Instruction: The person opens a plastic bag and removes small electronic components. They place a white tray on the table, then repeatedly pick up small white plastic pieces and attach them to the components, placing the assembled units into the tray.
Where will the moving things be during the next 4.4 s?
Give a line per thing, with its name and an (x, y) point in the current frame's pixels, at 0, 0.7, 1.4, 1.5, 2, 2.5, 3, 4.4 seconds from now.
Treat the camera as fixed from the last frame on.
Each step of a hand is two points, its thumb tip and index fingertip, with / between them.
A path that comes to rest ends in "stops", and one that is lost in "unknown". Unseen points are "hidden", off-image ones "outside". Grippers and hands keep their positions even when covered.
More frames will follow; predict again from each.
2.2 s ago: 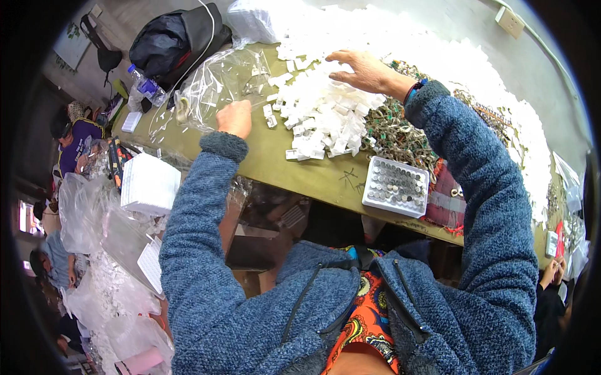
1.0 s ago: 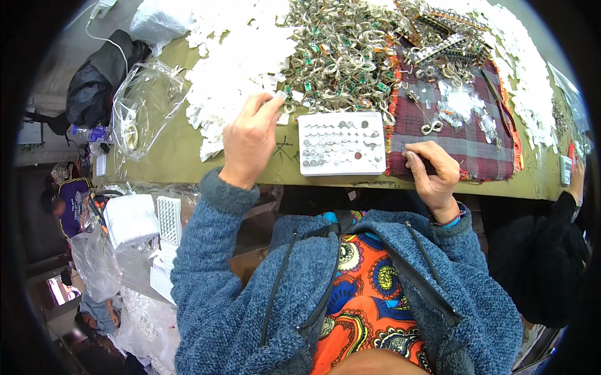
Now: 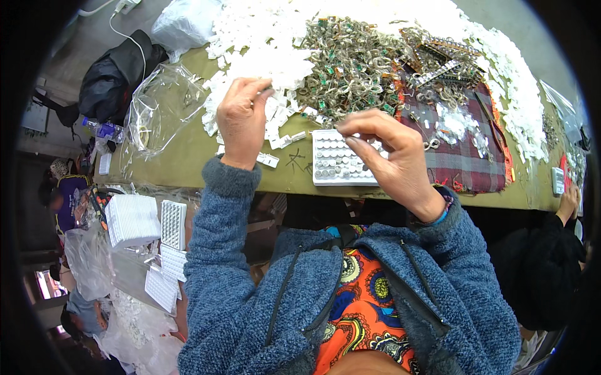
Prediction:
white hinged plastic battery case: (267, 160) (267, 160) (267, 160) (267, 160) (267, 160) (277, 163) (325, 192) (324, 185)
green circuit board with coiled light wire: (267, 90) (341, 193) (332, 190) (335, 193) (335, 195) (348, 192) (343, 188) (339, 190)
left hand: (273, 92)/(269, 81) (342, 200)/(343, 174) (332, 197)/(329, 185) (334, 200)/(332, 189) (322, 190)/(322, 191) (273, 176)/(272, 173) (334, 204)/(335, 185) (330, 195)/(331, 177)
right hand: (352, 143)/(345, 127) (345, 201)/(343, 188) (341, 200)/(340, 187) (342, 199)/(339, 187) (347, 201)/(340, 186) (349, 196)/(347, 190) stops

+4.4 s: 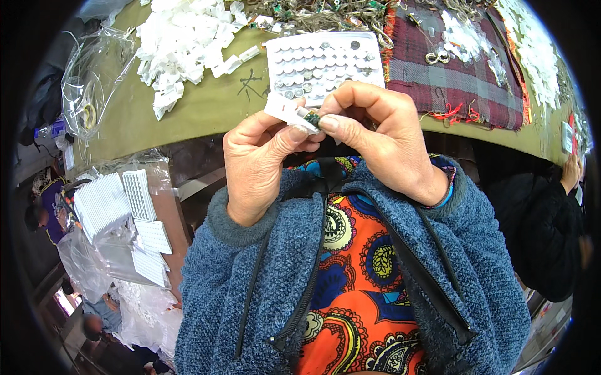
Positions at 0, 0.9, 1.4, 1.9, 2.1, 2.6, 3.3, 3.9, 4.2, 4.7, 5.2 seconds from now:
white hinged plastic battery case: (291, 113) (272, 129) (275, 139) (269, 136) (274, 139) (272, 148) (277, 154) (271, 138) (295, 135) (315, 135) (299, 104)
green circuit board with coiled light wire: (312, 118) (293, 130) (295, 133) (292, 133) (296, 134) (295, 143) (298, 147) (293, 141) (309, 149) (323, 147) (306, 114)
left hand: (300, 126)/(301, 100) (293, 132)/(288, 111) (300, 142)/(287, 125) (293, 140)/(283, 126) (299, 141)/(287, 128) (296, 152)/(287, 131) (301, 157)/(289, 137) (270, 147)/(290, 119) (291, 145)/(308, 124) (316, 150)/(322, 132) (300, 114)/(302, 101)
right hand: (322, 123)/(320, 119) (315, 142)/(301, 120) (320, 134)/(318, 127) (326, 137)/(323, 135) (323, 138)/(322, 134) (313, 146)/(312, 146) (323, 147)/(319, 142) (314, 147)/(312, 144) (329, 146)/(327, 133) (361, 134)/(376, 118) (371, 101)/(384, 92)

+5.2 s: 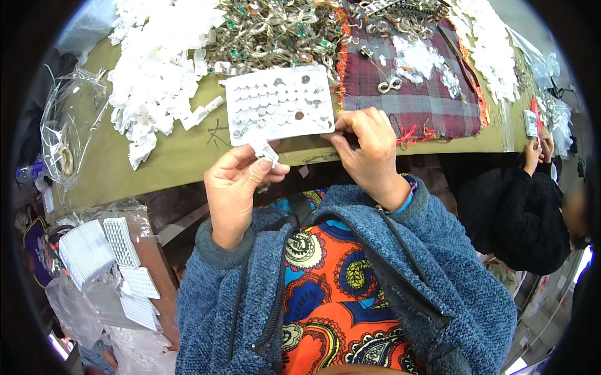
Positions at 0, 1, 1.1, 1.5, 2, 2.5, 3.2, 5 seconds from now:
white hinged plastic battery case: (264, 150) (299, 154) (299, 153) (294, 148) (294, 155) (279, 155) (290, 154) (358, 187)
green circuit board with coiled light wire: (270, 157) (305, 169) (305, 169) (301, 160) (300, 168) (285, 170) (298, 165) (353, 193)
silver button battery: hidden hidden (316, 87) (309, 138) (299, 161) hidden hidden hidden
silver button battery: hidden hidden hidden hidden hidden (313, 114) (291, 153) hidden
left hand: (265, 159)/(266, 145) (291, 161)/(307, 149) (289, 161)/(307, 147) (283, 157)/(299, 142) (281, 170)/(292, 151) (279, 163)/(285, 152) (280, 162)/(293, 144) (341, 166)/(355, 181)
right hand: (329, 137)/(341, 127) (335, 101)/(327, 88) (335, 100)/(322, 85) (321, 135)/(317, 126) (314, 164)/(296, 148) (321, 120)/(318, 96) (300, 154)/(296, 145) (366, 185)/(370, 176)

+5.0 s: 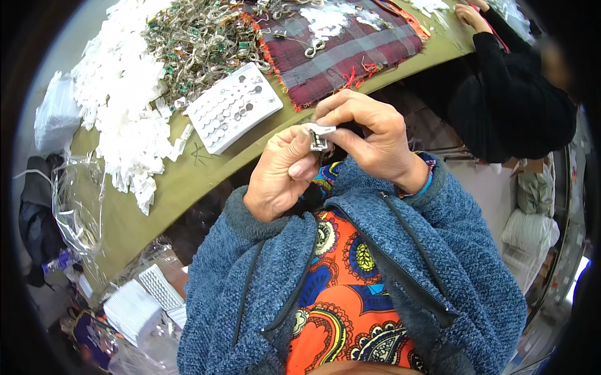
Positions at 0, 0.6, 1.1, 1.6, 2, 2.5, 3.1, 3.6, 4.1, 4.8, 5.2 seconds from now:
white hinged plastic battery case: (318, 136) (332, 101) (313, 108) (307, 146) (300, 154) (298, 150) (296, 147) (295, 149) (296, 146) stops
loose figure-eight light wire with circuit board: (315, 48) (315, 48) (315, 48) (315, 48) (307, 49) (253, 52) (271, 61) stops
left hand: (295, 126)/(315, 133) (311, 95)/(328, 106) (311, 107)/(312, 107) (292, 143)/(300, 138) (289, 152)/(298, 143) (291, 150)/(296, 141) (289, 142)/(293, 139) (289, 146)/(292, 139) (289, 144)/(293, 138) (291, 143)/(295, 134) (294, 144)/(297, 134)
right hand: (324, 131)/(321, 121) (332, 112)/(340, 95) (320, 115)/(317, 98) (315, 155)/(315, 140) (303, 50)/(306, 44) (259, 60)/(259, 49) (345, 46)/(338, 38) (380, 36)/(381, 30) (389, 17)/(391, 15) (360, 39)/(345, 25) (344, 58)/(342, 51)

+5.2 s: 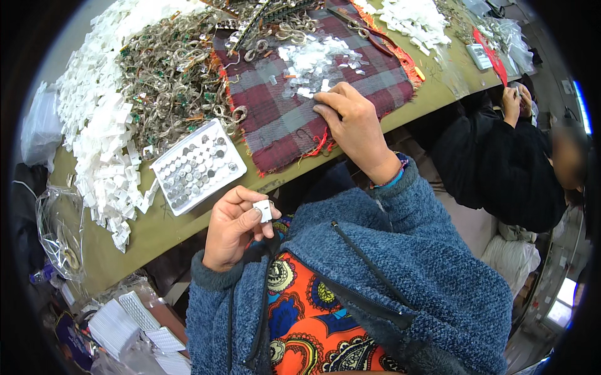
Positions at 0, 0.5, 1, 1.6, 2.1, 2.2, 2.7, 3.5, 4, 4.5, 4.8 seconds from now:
white hinged plastic battery case: (263, 211) (238, 214) (224, 229) hidden hidden hidden hidden hidden hidden hidden hidden
white hinged plastic battery case: hidden hidden hidden hidden hidden hidden (190, 243) (169, 217) (163, 216) (148, 234) (176, 238)
white hinged plastic battery case: hidden hidden hidden hidden hidden hidden (175, 252) (165, 235) (162, 233) (144, 256) (161, 258)
green circuit board with coiled light wire: hidden hidden hidden hidden hidden hidden hidden (145, 107) (133, 37) (148, 230) (160, 229)
left hand: (257, 211)/(262, 198) (222, 220)/(232, 196) (211, 232)/(220, 215) (165, 215)/(158, 213) (128, 202)/(121, 199) (124, 207)/(117, 205) (189, 251)/(192, 238) (169, 226)/(172, 215) (163, 222)/(166, 209) (157, 235)/(139, 227) (176, 240)/(165, 233)
right hand: (321, 109)/(320, 100) (253, 208)/(249, 205) (235, 223)/(230, 221) (221, 207)/(205, 200) (216, 211)/(201, 213) (204, 217)/(190, 217) (189, 243)/(180, 237) (134, 106)/(143, 103) (132, 28)/(133, 45) (146, 225)/(157, 232) (174, 229)/(182, 231)

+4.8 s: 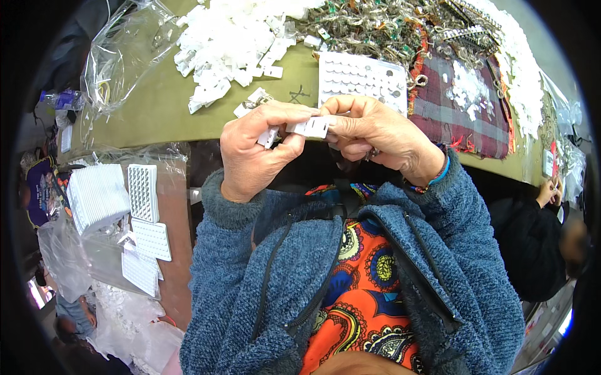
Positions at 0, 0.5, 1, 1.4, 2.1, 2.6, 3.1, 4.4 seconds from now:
white hinged plastic battery case: (310, 128) (300, 117) (309, 123) (304, 121) (299, 136) (297, 147) (321, 133) (354, 123)
white hinged plastic battery case: (268, 137) (278, 136) (286, 144) (285, 140) (277, 148) (273, 159) (297, 151) (327, 134)
green circuit board with coiled light wire: (318, 104) (328, 119) (317, 129) (315, 130) (314, 136) (313, 146) (327, 147) (358, 134)
left hand: (301, 131)/(303, 115) (305, 130)/(302, 115) (302, 132)/(314, 120) (295, 132)/(308, 119) (316, 143)/(304, 129) (317, 154)/(302, 139) (315, 142)/(326, 131) (347, 129)/(357, 118)
right hand: (326, 116)/(323, 125) (337, 117)/(334, 125) (325, 130)/(325, 133) (322, 145)/(325, 129) (332, 145)/(331, 137) (325, 148)/(327, 146) (343, 154)/(339, 145) (383, 116)/(375, 97)

